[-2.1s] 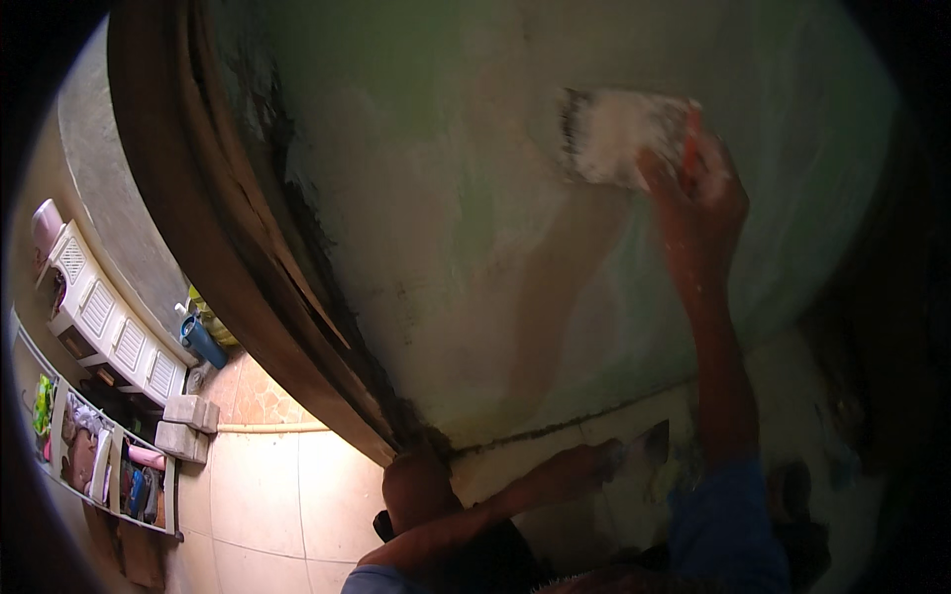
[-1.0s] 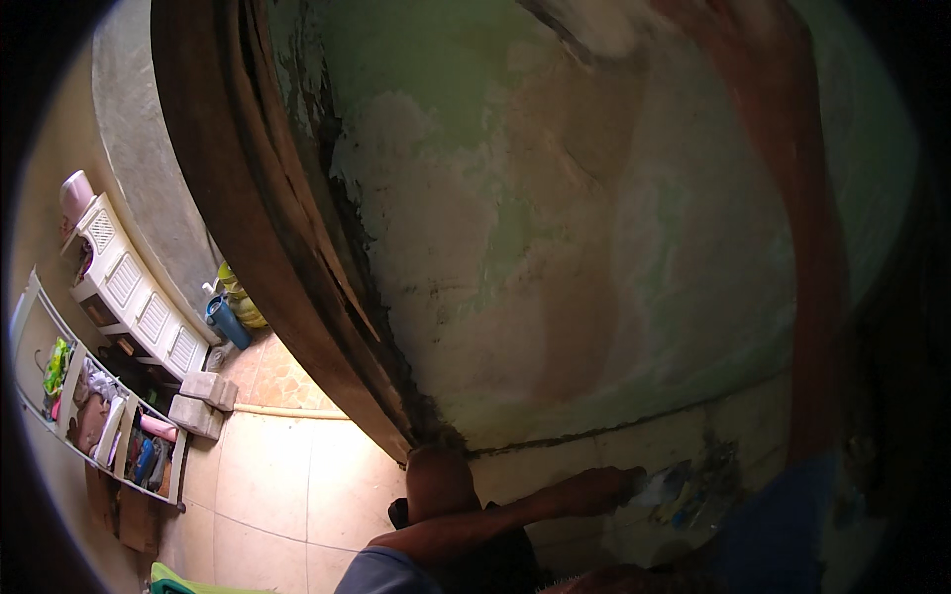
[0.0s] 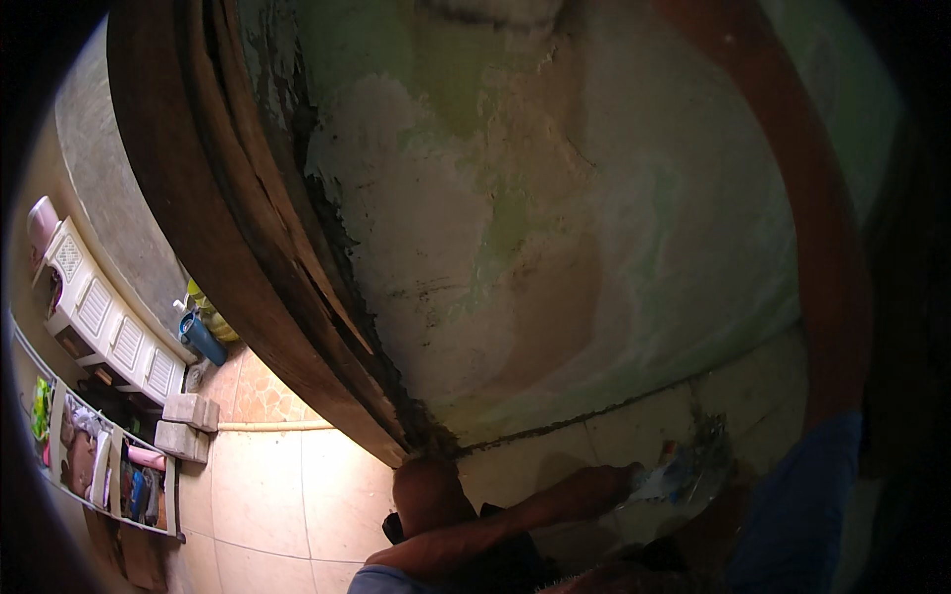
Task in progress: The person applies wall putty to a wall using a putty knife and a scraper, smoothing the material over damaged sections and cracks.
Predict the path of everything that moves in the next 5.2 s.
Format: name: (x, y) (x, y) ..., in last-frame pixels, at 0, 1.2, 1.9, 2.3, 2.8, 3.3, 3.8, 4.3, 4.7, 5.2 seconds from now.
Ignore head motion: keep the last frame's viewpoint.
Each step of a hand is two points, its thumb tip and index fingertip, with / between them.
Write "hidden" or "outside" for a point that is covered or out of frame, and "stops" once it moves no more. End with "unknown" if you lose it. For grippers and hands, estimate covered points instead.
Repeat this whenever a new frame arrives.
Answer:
flat scraper with orange grip: (498, 10) (498, 24) (491, 34) (477, 64) (479, 64) (484, 74) (621, 185) (690, 325) (667, 378) (636, 436)
putty knife with green handle: (657, 480) (655, 484) (653, 484) (657, 486) (658, 483) (659, 485) (637, 478) (614, 408) (609, 417) (608, 424)
left hand: (621, 492)/(633, 472) (617, 496)/(627, 477) (623, 495)/(633, 477) (622, 499)/(634, 477) (621, 498)/(631, 479) (621, 498)/(628, 484) (607, 495)/(624, 473) (601, 403)/(613, 407) (601, 413)/(608, 415) (613, 422)/(614, 427)
right hand: outside outside outside (500, 18)/outside (500, 34)/outside (501, 59)/outside (672, 177)/(647, 108) (700, 341)/(691, 315) (675, 393)/(668, 374) (650, 447)/(640, 426)

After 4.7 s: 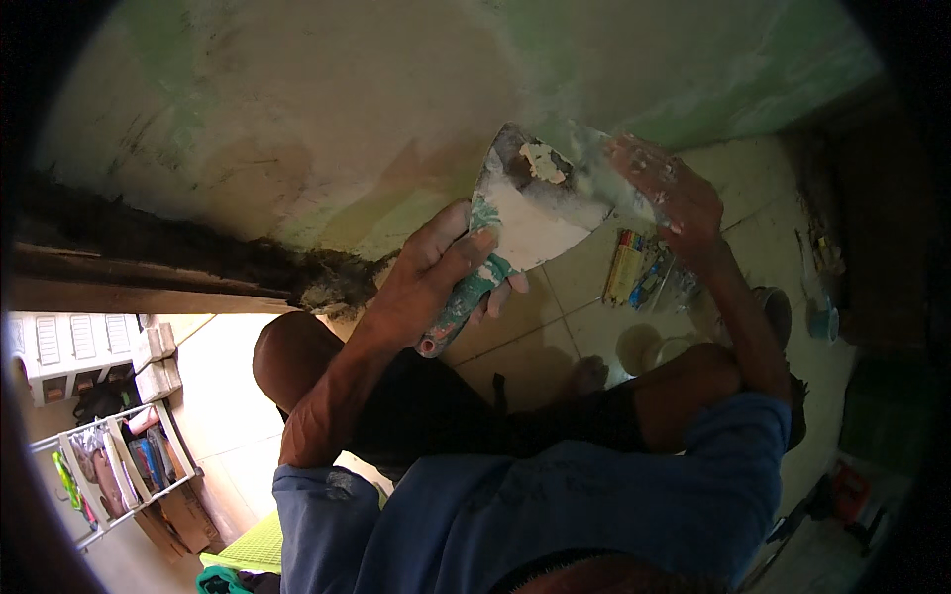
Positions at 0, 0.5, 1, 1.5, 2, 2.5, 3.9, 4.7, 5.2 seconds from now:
flat scraper with orange grip: (617, 171) (571, 256) (621, 202) (620, 224) (634, 227) (652, 223) (340, 224) (370, 197) (373, 189)
putty knife with green handle: (508, 235) (524, 237) (539, 288) (567, 280) (567, 285) (586, 281) (576, 343) stops
left hand: (489, 232)/(510, 230) (528, 236)/(537, 240) (538, 292)/(534, 288) (553, 288)/(555, 284) (554, 291)/(555, 282) (566, 302)/(566, 292) (534, 383)/(542, 354) stops
right hand: (630, 197)/(617, 166) (596, 272)/(575, 243) (629, 215)/(633, 194) (623, 223)/(610, 206) (639, 220)/(638, 201) (656, 227)/(653, 215) (338, 234)/(350, 226) (367, 212)/(375, 200) (371, 208)/(379, 195)

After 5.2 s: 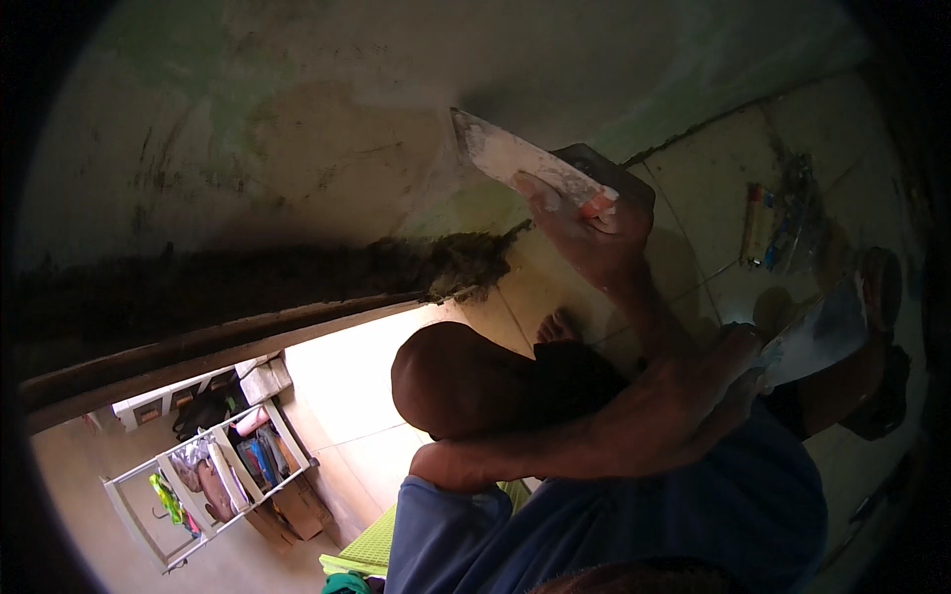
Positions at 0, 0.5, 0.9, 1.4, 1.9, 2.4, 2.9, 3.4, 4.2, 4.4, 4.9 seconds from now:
flat scraper with orange grip: (529, 166) (583, 171) (626, 146) (808, 92) hidden hidden hidden hidden hidden hidden hidden
putty knife with green handle: (791, 349) (793, 340) (766, 331) (800, 313) (802, 342) (770, 326) (767, 318) (771, 331) stops
left hand: (744, 396)/(755, 360) (748, 384)/(755, 355) (741, 356)/(741, 349) (767, 352)/(768, 326) (757, 377)/(759, 340) (722, 381)/(732, 344) (724, 374)/(731, 335) (729, 380)/(734, 346) (730, 392)/(734, 363) (725, 392)/(732, 365) (720, 392)/(724, 362)
right hand: (532, 190)/(538, 173) (571, 191)/(577, 167) (618, 147)/(633, 135) (817, 96)/(837, 92) unknown

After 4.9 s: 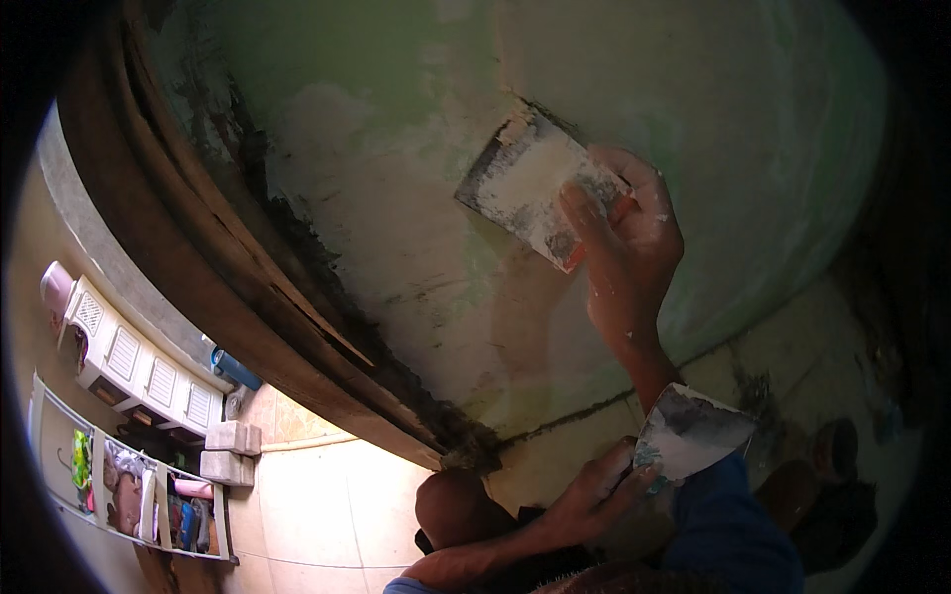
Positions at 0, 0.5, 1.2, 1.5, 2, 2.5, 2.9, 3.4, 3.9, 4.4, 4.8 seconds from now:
flat scraper with orange grip: (539, 184) (524, 180) (691, 330) (725, 362) (741, 401) (711, 383) (719, 368) (729, 350) (750, 138) (703, 143) (688, 137)
putty knife with green handle: (675, 444) (668, 443) (658, 430) (643, 422) (633, 416) (645, 460) (679, 436) (705, 459) (702, 460) (695, 457) (694, 457)
left hand: (648, 473)/(651, 463) (645, 470)/(652, 460) (638, 456)/(644, 441) (632, 425)/(643, 425) (625, 421)/(633, 420) (629, 469)/(626, 452) (663, 450)/(664, 434) (676, 484)/(686, 462) (667, 496)/(678, 459) (661, 494)/(667, 462) (659, 496)/(665, 464)
right hand: (567, 184)/(589, 153) (558, 179)/(580, 153) (707, 330)/(713, 309) (730, 378)/(729, 362) (734, 420)/(724, 406) (707, 396)/(708, 385) (703, 393)/(700, 387) (735, 357)/(742, 348) (765, 192)/(810, 179) (696, 176)/(717, 178) (706, 166)/(752, 148)

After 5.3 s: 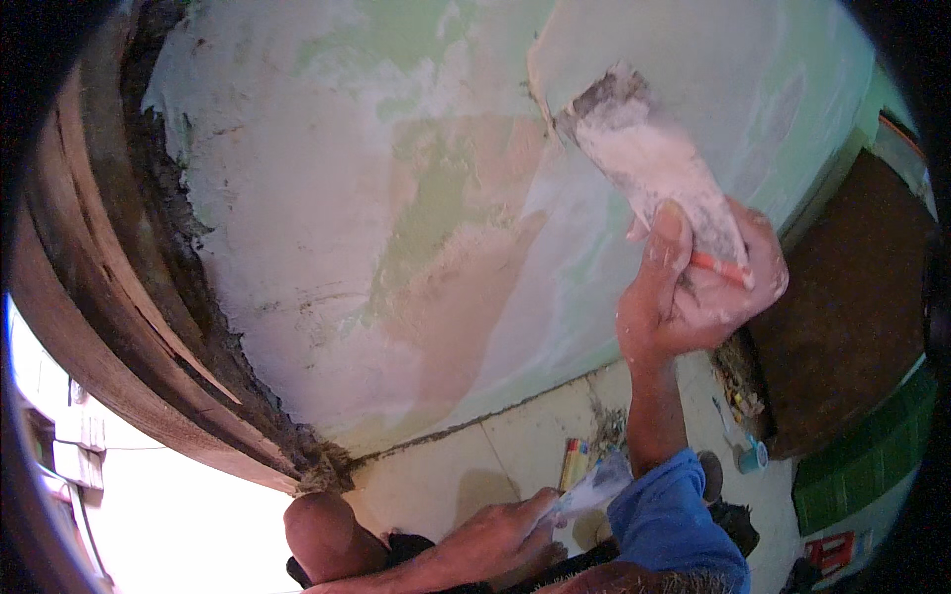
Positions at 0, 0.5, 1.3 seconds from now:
flat scraper with orange grip: (654, 171) (665, 165) (679, 168)
right hand: (708, 220)/(797, 222) (685, 210)/(773, 202) (692, 212)/(786, 194)

